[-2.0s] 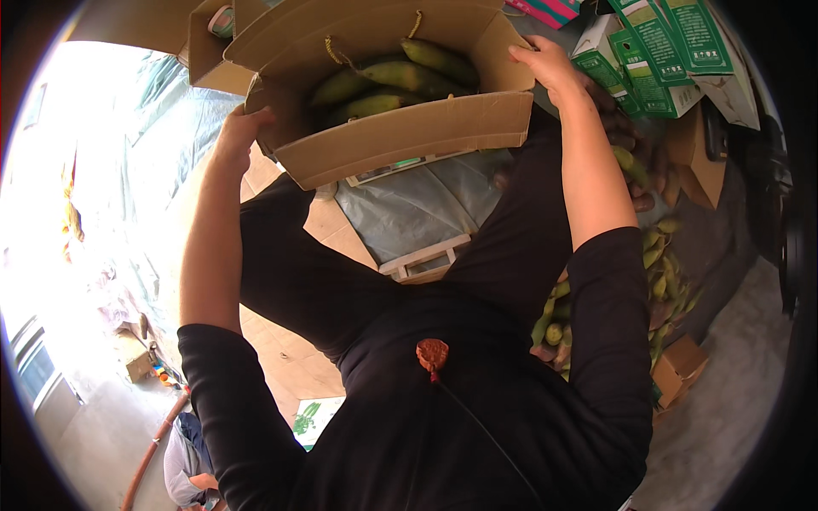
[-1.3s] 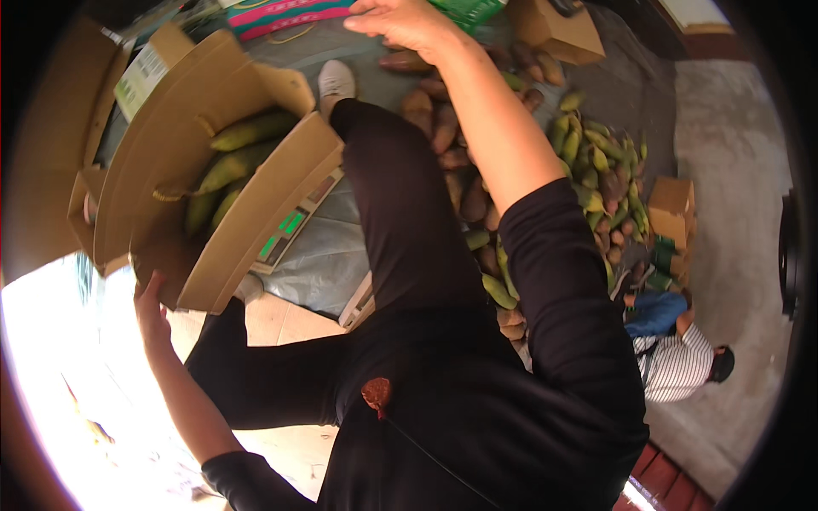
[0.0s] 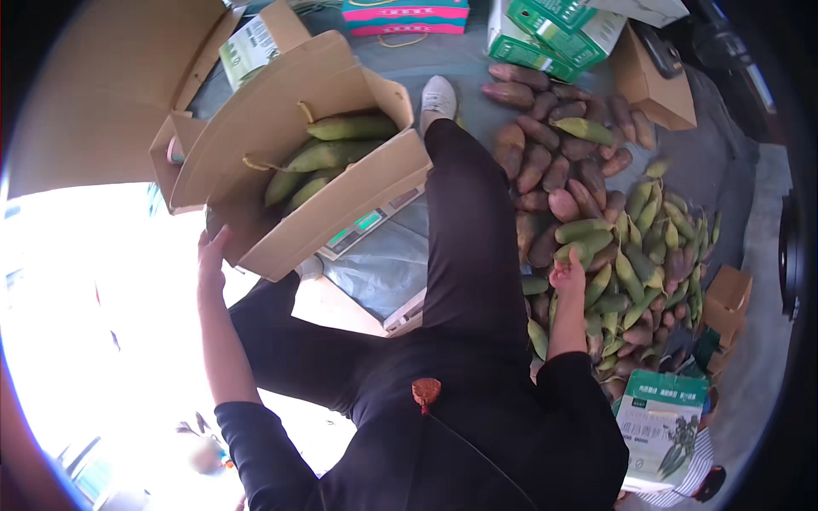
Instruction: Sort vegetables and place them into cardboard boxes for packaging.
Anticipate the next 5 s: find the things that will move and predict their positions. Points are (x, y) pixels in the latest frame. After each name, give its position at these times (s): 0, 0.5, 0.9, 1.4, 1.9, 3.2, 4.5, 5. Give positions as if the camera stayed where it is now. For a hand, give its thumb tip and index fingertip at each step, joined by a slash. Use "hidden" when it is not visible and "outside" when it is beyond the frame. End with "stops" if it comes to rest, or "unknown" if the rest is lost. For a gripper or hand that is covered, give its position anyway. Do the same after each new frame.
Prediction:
open cardboard box with rope handles: (307, 160) (306, 165) (309, 162) (313, 160) (311, 156) (315, 415) (304, 427) (304, 427)
green radish: (584, 248) (409, 76) (261, 202) (261, 202) hidden hidden hidden hidden
left hand: (226, 229)/(218, 226) (221, 218)/(221, 221) (210, 214)/(220, 219) (226, 217)/(227, 220) (242, 209)/(247, 206) (286, 454)/(291, 456) (131, 350)/(124, 339) (275, 201)/(281, 185)
right hand: (572, 246)/(567, 249) (476, 131)/(474, 85) (318, 108)/(319, 70) (392, 72)/(406, 72) (398, 71)/(403, 54) (309, 380)/(310, 377) (626, 155)/(621, 138) (631, 97)/(625, 96)

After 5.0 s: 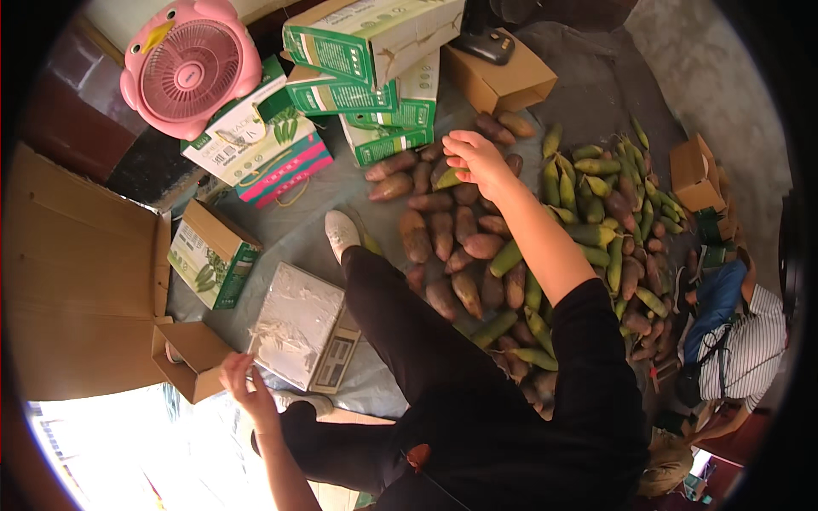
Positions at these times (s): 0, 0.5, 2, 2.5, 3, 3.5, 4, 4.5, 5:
printed cardboard box with rope handles: (373, 38) (373, 34) (239, 129) (169, 305) (260, 329) (258, 338) (249, 334) stops
left hand: (254, 372)/(252, 360) (273, 367)/(271, 355) (146, 398)/(123, 361) (168, 408)/(160, 389) (271, 384)/(266, 376) (269, 382)/(261, 366) (228, 373)/(201, 365) (229, 380)/(199, 368) (241, 384)/(204, 370)
right hand: (445, 142)/(450, 139) (375, 27)/(422, 57) (384, 239)/(362, 169) (305, 289)/(293, 225) (464, 286)/(463, 281) (480, 316)/(480, 309) (562, 306)/(556, 300) (530, 344)/(527, 340) (511, 350)/(508, 344)

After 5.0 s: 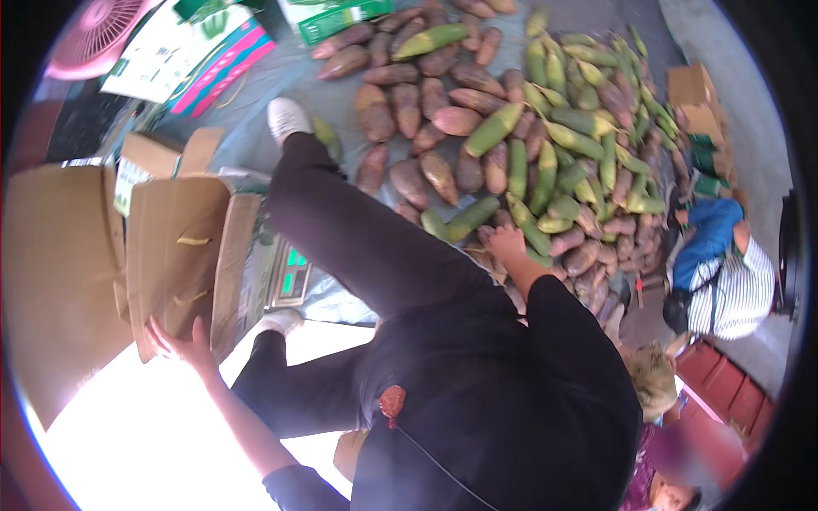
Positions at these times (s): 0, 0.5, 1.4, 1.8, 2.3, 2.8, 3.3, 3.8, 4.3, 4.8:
printed cardboard box with rope handles: (198, 262) (200, 257) (198, 267) (209, 253) (207, 259) (206, 259) (204, 257) (202, 256) (203, 268) (214, 244)
green radish: hidden (518, 238) (169, 245) hidden hidden hidden hidden hidden hidden hidden
green radish: hidden hidden hidden (448, 184) (448, 184) (455, 173) (462, 157) (152, 168) (184, 270) hidden
left hand: (194, 318)/(152, 315) (213, 320)/(158, 308) (226, 314)/(167, 301) (228, 306)/(223, 296) (226, 306)/(221, 300) (231, 313)/(223, 301) (235, 318)/(224, 303) (225, 317)/(224, 303) (224, 318)/(220, 302) (222, 313)/(217, 298)
right hand: (494, 244)/(491, 237) (516, 226)/(513, 219) (148, 235)/(140, 229) (195, 256)/(198, 248) (385, 110)/(389, 104) (454, 162)/(466, 174) (460, 156)/(467, 162) (245, 165)/(217, 119) (206, 231)/(177, 227) (481, 124)/(483, 110)

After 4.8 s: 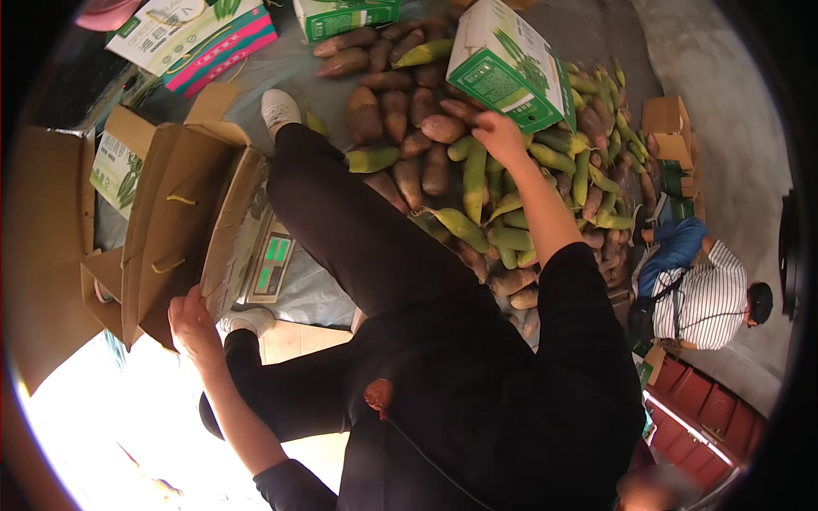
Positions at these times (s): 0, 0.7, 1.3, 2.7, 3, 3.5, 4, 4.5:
printed cardboard box with rope handles: (198, 227) (194, 226) (192, 228) (196, 221) (199, 225) (197, 224) (186, 229) (185, 257)
green radish: (474, 179) (474, 179) (446, 143) hidden hidden hidden hidden hidden
green and white radish gift box: (509, 66) (509, 66) (509, 66) (509, 66) (512, 62) (498, 17) outside (37, 227)
left hand: (200, 303)/(196, 286) (200, 305)/(196, 288) (211, 307)/(206, 288) (199, 301)/(193, 288) (196, 304)/(189, 292) (202, 303)/(196, 286) (209, 299)/(207, 292) (215, 296)/(212, 292)
right hand: (471, 133)/(474, 121) (470, 191)/(491, 180) (447, 167)/(454, 145) (508, 112)/(514, 111) (514, 109)/(515, 112) (546, 69)/(546, 74) outside (55, 196)/(58, 193)

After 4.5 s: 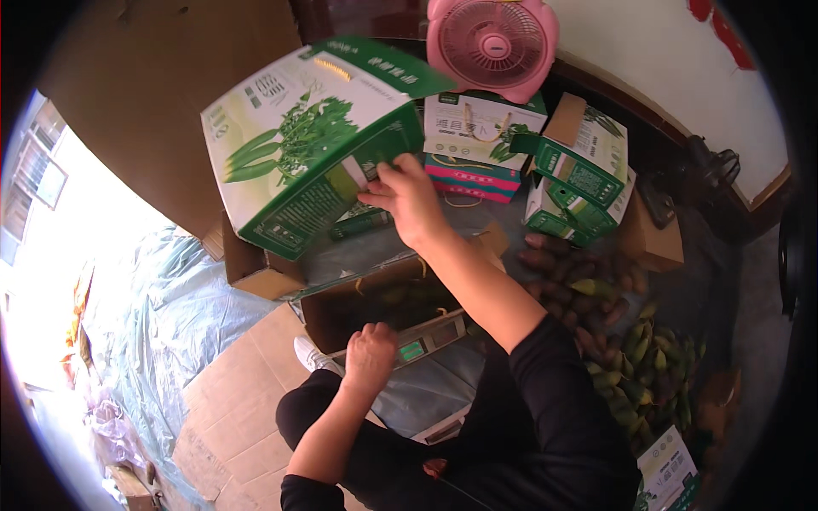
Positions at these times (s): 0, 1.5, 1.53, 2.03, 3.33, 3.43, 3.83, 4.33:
printed cardboard box with rope handles: (390, 304) (379, 293) (376, 292) (408, 280) (396, 281) stops
green and white radish gift box: (320, 143) (357, 164) stops
green and white radish gift box: (665, 470) (665, 470) (665, 470) (665, 470) (644, 320) (646, 318) (674, 238) hidden
left hand: (386, 347)/(386, 342) (386, 352)/(386, 346) (385, 352)/(386, 346) (371, 343)/(376, 334) (361, 343)/(360, 338) stops
right hand: (383, 165)/(380, 165) (354, 168)/(357, 168) (350, 162)/(352, 163) (555, 240)/(545, 233) (646, 357)/(641, 357) (648, 362)/(643, 361) (692, 309)/(686, 298) (647, 221)/(647, 216)

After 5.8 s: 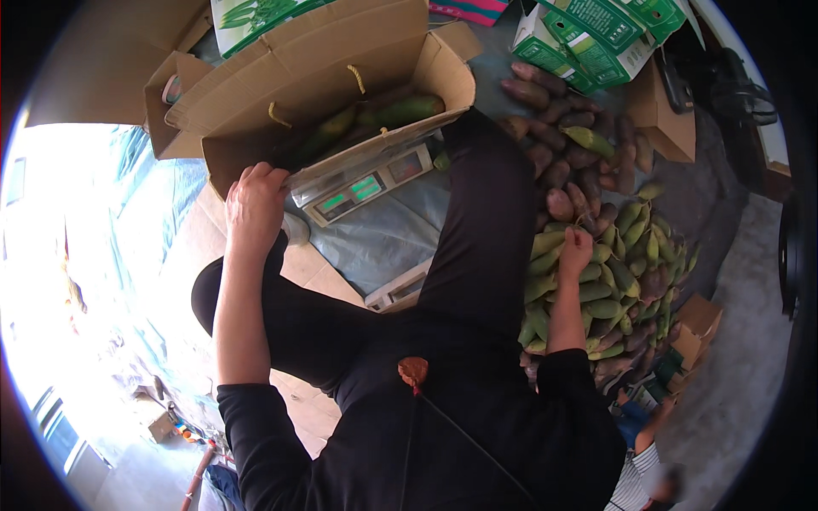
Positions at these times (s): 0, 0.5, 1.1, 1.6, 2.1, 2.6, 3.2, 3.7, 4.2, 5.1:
green radish: (547, 255) (634, 84) (337, 133) (337, 133) (337, 133) (337, 133) (337, 133) hidden hidden hidden
green radish: hidden hidden (540, 246) (540, 246) (541, 243) (560, 224) (383, 56) (333, 109) stops
left hand: (284, 189)/(286, 177) (287, 187)/(288, 181) (281, 190)/(280, 183) (287, 186)/(287, 176) (290, 188)/(288, 176) (289, 189)/(286, 182) (291, 184)/(289, 176) (279, 185)/(278, 167) stops
right hand: (570, 229)/(574, 232) (716, 138)/(717, 131) (531, 75)/(524, 67) (566, 220)/(575, 217) (560, 230)/(561, 232) (600, 227)/(598, 227) outside (585, 155)/(583, 148) (540, 226)/(545, 217) (523, 194)/(528, 180)

